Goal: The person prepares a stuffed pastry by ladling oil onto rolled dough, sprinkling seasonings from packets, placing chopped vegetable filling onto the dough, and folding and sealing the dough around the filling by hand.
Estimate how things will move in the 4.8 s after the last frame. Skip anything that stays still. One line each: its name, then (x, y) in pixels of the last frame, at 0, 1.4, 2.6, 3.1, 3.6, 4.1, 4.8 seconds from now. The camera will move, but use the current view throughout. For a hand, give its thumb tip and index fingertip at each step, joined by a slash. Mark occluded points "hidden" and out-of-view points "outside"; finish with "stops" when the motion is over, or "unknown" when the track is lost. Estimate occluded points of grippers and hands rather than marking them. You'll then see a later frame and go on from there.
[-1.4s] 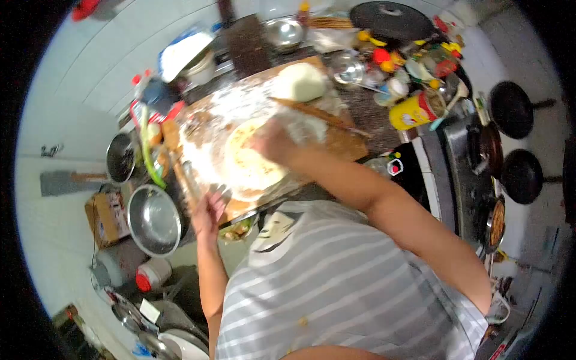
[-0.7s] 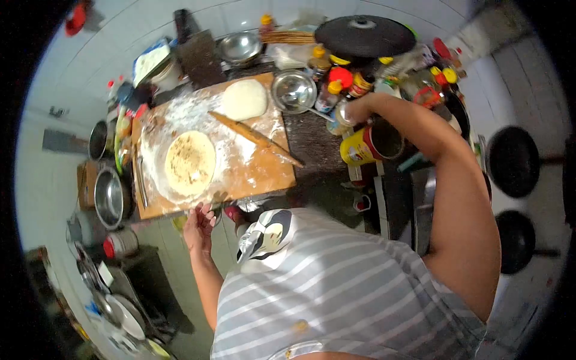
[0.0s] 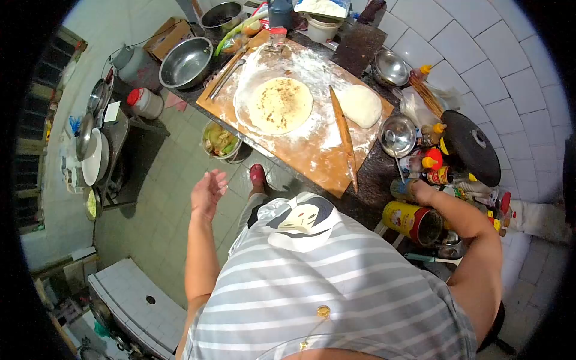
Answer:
left hand: (207, 173)/(218, 171) (167, 159)/(176, 159) (180, 142)/(190, 142) (176, 148)/(186, 148) stops
right hand: (411, 197)/(410, 196) (277, 85)/(275, 82) (307, 83)/(306, 81) (286, 84)/(284, 77) (288, 98)/(286, 94) (297, 104)/(294, 101) (283, 104)/(284, 102)

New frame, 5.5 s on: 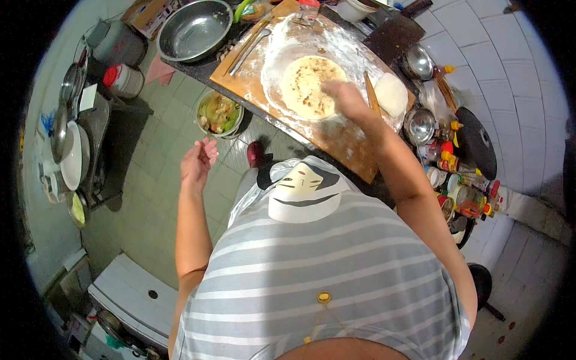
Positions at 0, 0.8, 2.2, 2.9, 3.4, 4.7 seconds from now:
left hand: (197, 142)/(208, 141) (266, 115)/(272, 117) (235, 109)/(246, 111) (186, 140)/(197, 138) (199, 128)/(210, 127) (200, 133)/(211, 131)
right hand: (326, 89)/(322, 82) (460, 212)/(458, 209) (371, 123)/(371, 127) (329, 66)/(327, 62) (345, 84)/(343, 81) (330, 78)/(324, 73)

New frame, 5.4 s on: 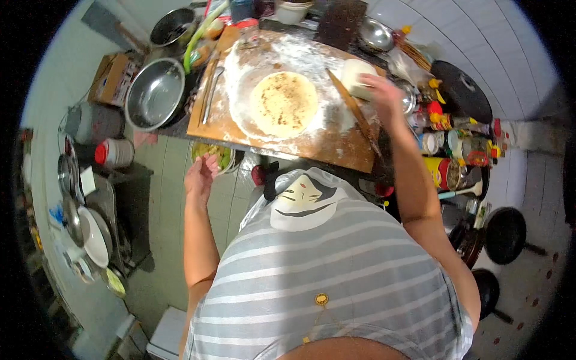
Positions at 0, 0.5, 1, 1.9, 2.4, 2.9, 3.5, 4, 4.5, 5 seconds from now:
left hand: (199, 158)/(208, 155) (258, 139)/(267, 139) (244, 193)/(252, 187) (168, 138)/(178, 137) (166, 173)/(176, 168) (174, 209)/(182, 202) (156, 274)/(161, 267) (143, 312)/(144, 307) (116, 296)/(117, 294) (110, 284)/(112, 286)
right hand: (373, 89)/(363, 80) (440, 182)/(436, 178) (432, 174)/(431, 171) (307, 109)/(308, 108) (301, 104)/(301, 104) (290, 93)/(286, 92) (292, 89)/(292, 82) (107, 162)/(111, 156) (99, 279)/(100, 275) (104, 274)/(106, 271)

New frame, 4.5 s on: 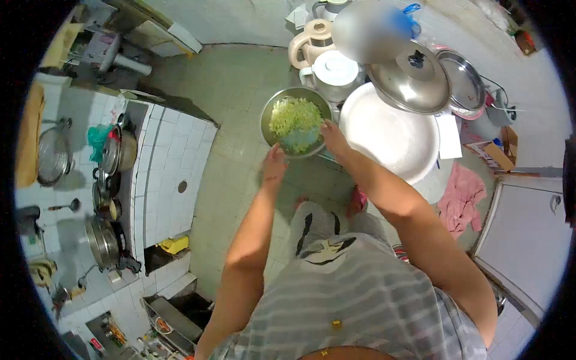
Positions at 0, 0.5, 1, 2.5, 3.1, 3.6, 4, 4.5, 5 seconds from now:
handful of chopped green vegetables: (295, 118) (294, 106) (296, 115) outside outside outside stops
left hand: (280, 152)/(279, 146) (286, 107)/(280, 104) (289, 104)/(293, 110) outside outside outside outside outside outside
right hand: (322, 127)/(323, 122) (308, 102)/(309, 103) (302, 108)/(302, 113) outside outside outside outside outside outside

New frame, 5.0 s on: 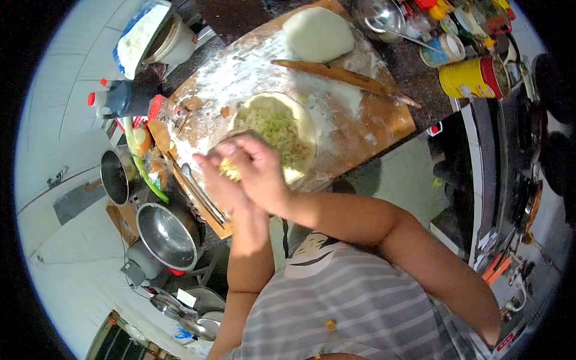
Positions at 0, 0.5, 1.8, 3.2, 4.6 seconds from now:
left hand: (197, 159)/(221, 161) (179, 321)/(184, 318) outside (257, 161)/(256, 152) (231, 176)/(223, 162)
right hand: (227, 150)/(222, 152) (181, 317)/(180, 318) outside (274, 151)/(268, 145) (298, 101)/(297, 95)

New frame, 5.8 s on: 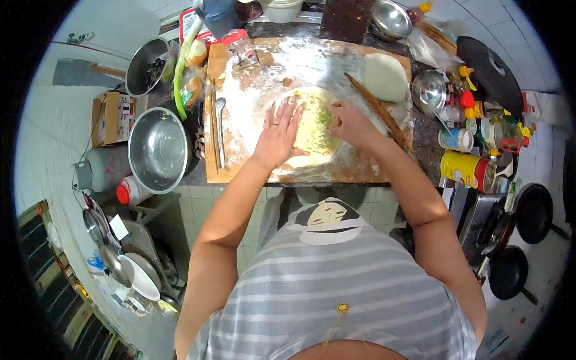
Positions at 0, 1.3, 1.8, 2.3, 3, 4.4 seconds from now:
clear seasoning packet with red top: (241, 49) (237, 48) (261, 90) (297, 131) (293, 131) (239, 127)
handful of chopped green vegetables: (314, 124) (306, 135) stops
left hand: (306, 153)/(300, 108) (239, 132)/(242, 127) (255, 117)/(254, 109) (282, 146)/(276, 138) (278, 152)/(275, 143) (241, 146)/(244, 147)
right hand: (329, 125)/(325, 111) (244, 41)/(254, 30) (277, 91)/(277, 84) (323, 125)/(309, 124) (325, 126)/(312, 127) (319, 125)/(321, 122)

